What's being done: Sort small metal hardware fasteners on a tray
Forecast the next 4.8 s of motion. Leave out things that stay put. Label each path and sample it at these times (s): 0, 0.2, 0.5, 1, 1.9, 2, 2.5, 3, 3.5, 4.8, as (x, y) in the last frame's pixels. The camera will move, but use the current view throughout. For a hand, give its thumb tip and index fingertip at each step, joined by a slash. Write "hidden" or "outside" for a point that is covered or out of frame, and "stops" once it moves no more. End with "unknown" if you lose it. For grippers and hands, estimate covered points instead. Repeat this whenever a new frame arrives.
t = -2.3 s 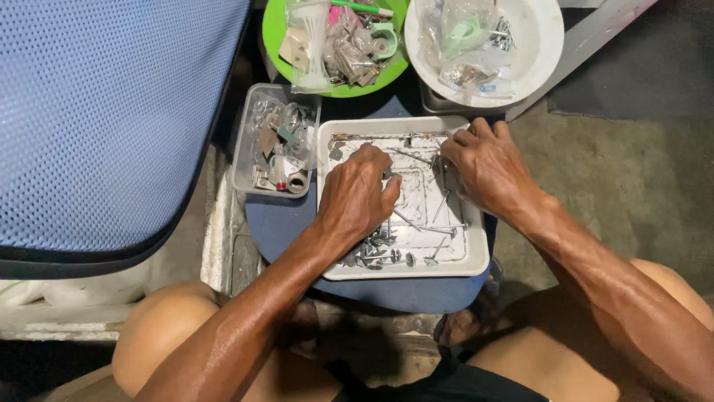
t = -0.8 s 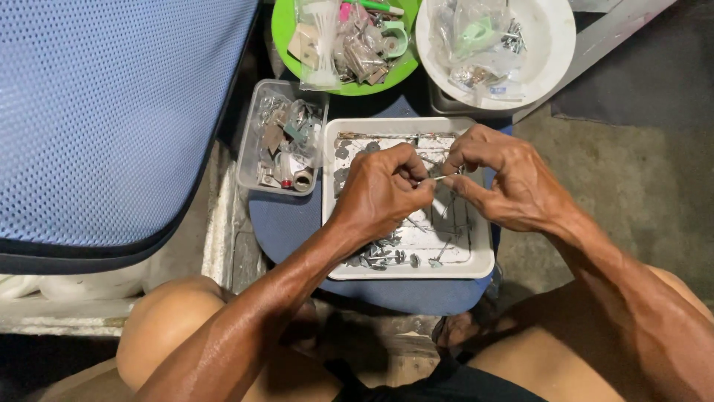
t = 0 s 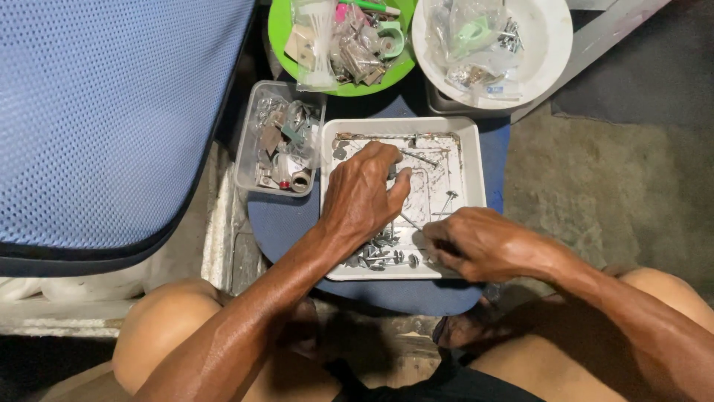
silver roofing nail: (443, 218) (445, 207) (457, 173) (437, 185) (436, 163) (435, 161) (434, 159) (435, 171) (435, 181) (423, 171)
left hand: (405, 171)/(399, 160) (430, 192)/(437, 190) (437, 183)/(440, 188) (428, 186)/(438, 186) (435, 175)/(438, 159) (434, 169)/(434, 150) (415, 167)/(412, 165) (427, 176)/(425, 175) (427, 183)/(424, 187) (405, 180)/(407, 167)
right hand: (437, 255)/(440, 262) (456, 202)/(460, 215) (470, 165)/(464, 173) (438, 189)/(435, 176) (447, 169)/(446, 160) (447, 165)/(448, 159) (454, 162)/(453, 159) (443, 167)/(439, 155) (431, 189)/(425, 173) (442, 175)/(442, 173)

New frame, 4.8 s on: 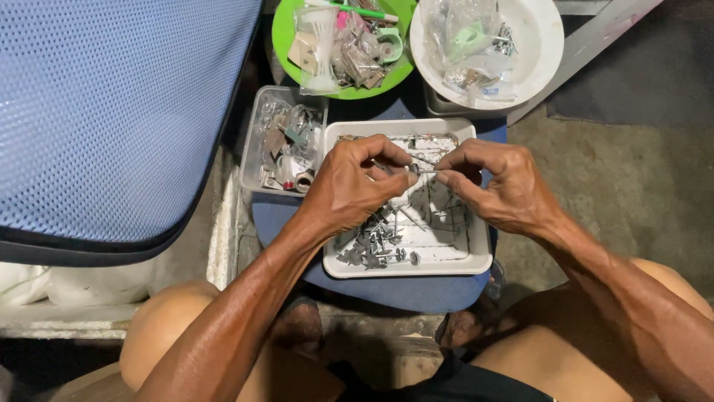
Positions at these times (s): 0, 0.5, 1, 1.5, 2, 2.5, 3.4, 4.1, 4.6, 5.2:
silver roofing nail: (423, 171) (420, 191) hidden hidden hidden hidden hidden hidden hidden hidden
silver roofing nail: hidden hidden hidden hidden hidden (431, 191) (429, 169) hidden hidden hidden
left hand: (406, 179)/(407, 167) (425, 197)/(424, 187) (413, 186)/(417, 174) (390, 189)/(397, 184) (399, 169)/(403, 164) (408, 173)/(412, 182) (417, 174)/(420, 176) (417, 179)/(417, 172) (391, 246)/(388, 247) (408, 191)/(412, 192)
right hand: (441, 174)/(440, 172) (430, 190)/(431, 193) (424, 194)/(424, 180) (438, 232)/(428, 220) (406, 263)/(416, 259) (452, 202)/(449, 191) (437, 166)/(438, 170) (458, 185)/(451, 183) (447, 196)/(439, 187) (431, 199)/(423, 200)

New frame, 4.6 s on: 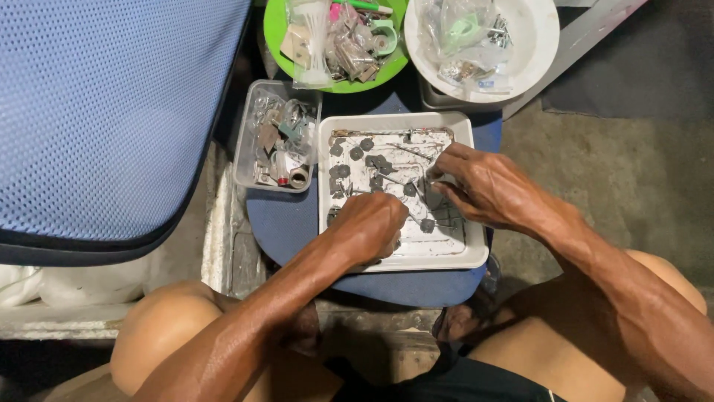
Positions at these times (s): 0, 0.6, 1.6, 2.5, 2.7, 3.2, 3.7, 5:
silver roofing nail: hidden (414, 187) (426, 173) hidden hidden hidden hidden hidden
left hand: (388, 240)/(385, 241) (404, 184)/(408, 185) (411, 179)/(412, 173) (383, 161)/(387, 153) (382, 162)/(385, 161) (396, 183)/(397, 173) (416, 186)/(405, 172) (404, 180)/(407, 165)
right hand: (444, 190)/(436, 180) (428, 192)/(420, 193) (430, 176)/(430, 171) (403, 221)/(391, 211) (395, 221)/(385, 209) (419, 200)/(413, 196) (448, 186)/(446, 178) (443, 166)/(444, 170)

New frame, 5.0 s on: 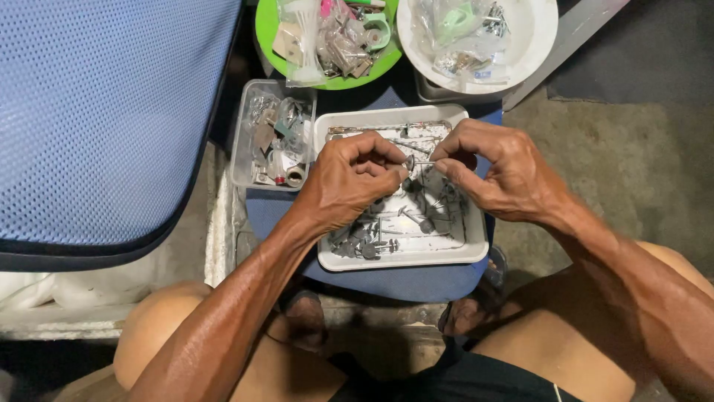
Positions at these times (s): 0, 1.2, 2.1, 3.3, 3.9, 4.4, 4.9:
left hand: (398, 176)/(401, 161) (382, 177)/(394, 169) (383, 159)/(383, 161) (396, 185)/(402, 186) (412, 209)/(415, 207) (385, 175)/(381, 176) (395, 188)/(397, 193)
right hand: (437, 161)/(437, 165) (436, 205)/(433, 195) (416, 183)/(419, 181) (417, 186)/(416, 177) (436, 169)/(438, 159) (394, 253)/(387, 241) (429, 205)/(426, 188)

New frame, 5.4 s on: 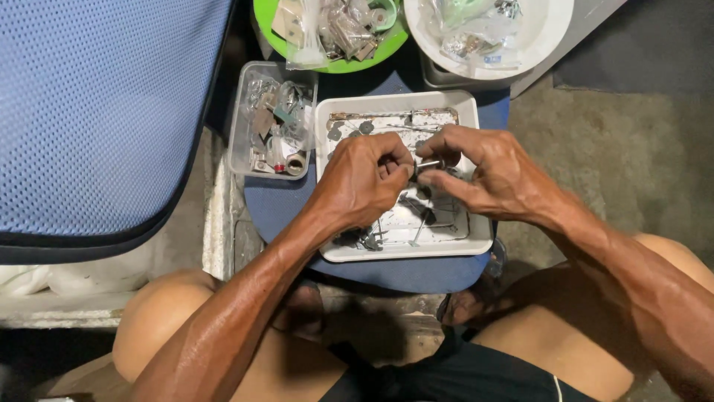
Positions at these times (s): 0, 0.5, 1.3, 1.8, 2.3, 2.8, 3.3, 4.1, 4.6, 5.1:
silver roofing nail: hidden hidden hidden (407, 166) (422, 156) (425, 158) (422, 163) hidden hidden hidden
silver roofing nail: hidden hidden hidden hidden hidden hidden hidden hidden (418, 165) (436, 177)
left hand: (405, 170)/(407, 172) (410, 175)/(402, 177) (364, 202)/(368, 205) (391, 166)/(397, 163) (408, 159)/(407, 159) (415, 158)/(414, 161) (421, 165)/(410, 154) (360, 206)/(354, 202) (402, 163)/(405, 161) (421, 169)/(410, 164)
right hand: (426, 174)/(426, 165) (449, 163)/(455, 157) (441, 177)/(438, 166) (422, 174)/(415, 168) (440, 165)/(434, 150) (428, 162)/(432, 153) (427, 163)/(434, 155) (430, 185)/(427, 174) (421, 171)/(421, 159) (417, 168)/(419, 164)

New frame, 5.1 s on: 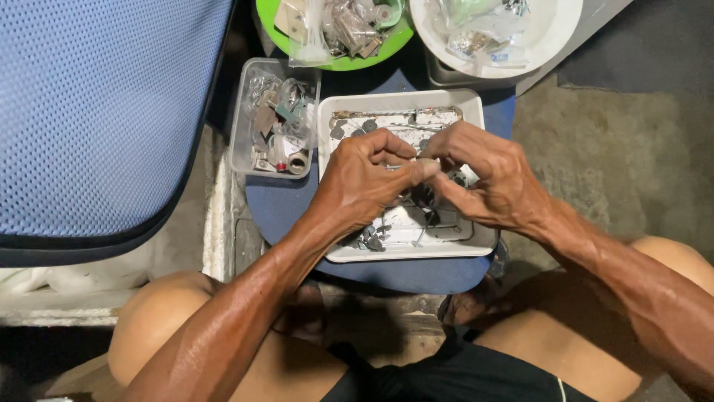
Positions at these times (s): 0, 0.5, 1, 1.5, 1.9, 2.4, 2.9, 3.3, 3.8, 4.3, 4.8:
silver roofing nail: (442, 177) (455, 186) hidden hidden hidden hidden hidden hidden hidden hidden hidden
silver roofing nail: hidden hidden hidden hidden hidden hidden (409, 176) (425, 154) (419, 160) (431, 163) hidden
left hand: (428, 169)/(416, 163) (420, 162)/(399, 166) (386, 235)/(384, 233) (403, 170)/(402, 179) (385, 153)/(381, 158) (371, 221)/(366, 224) (408, 178)/(397, 179) (407, 155)/(409, 154) (410, 155)/(418, 154) (412, 149)/(406, 142) (337, 202)/(333, 198)
right hand: (423, 167)/(425, 163) (468, 199)/(474, 196) (455, 189)/(451, 173) (419, 191)/(423, 172) (430, 183)/(438, 170) (445, 164)/(448, 149) (428, 192)/(423, 183) (435, 167)/(439, 143) (428, 155)/(432, 139) (453, 169)/(452, 164) (455, 195)/(458, 183)

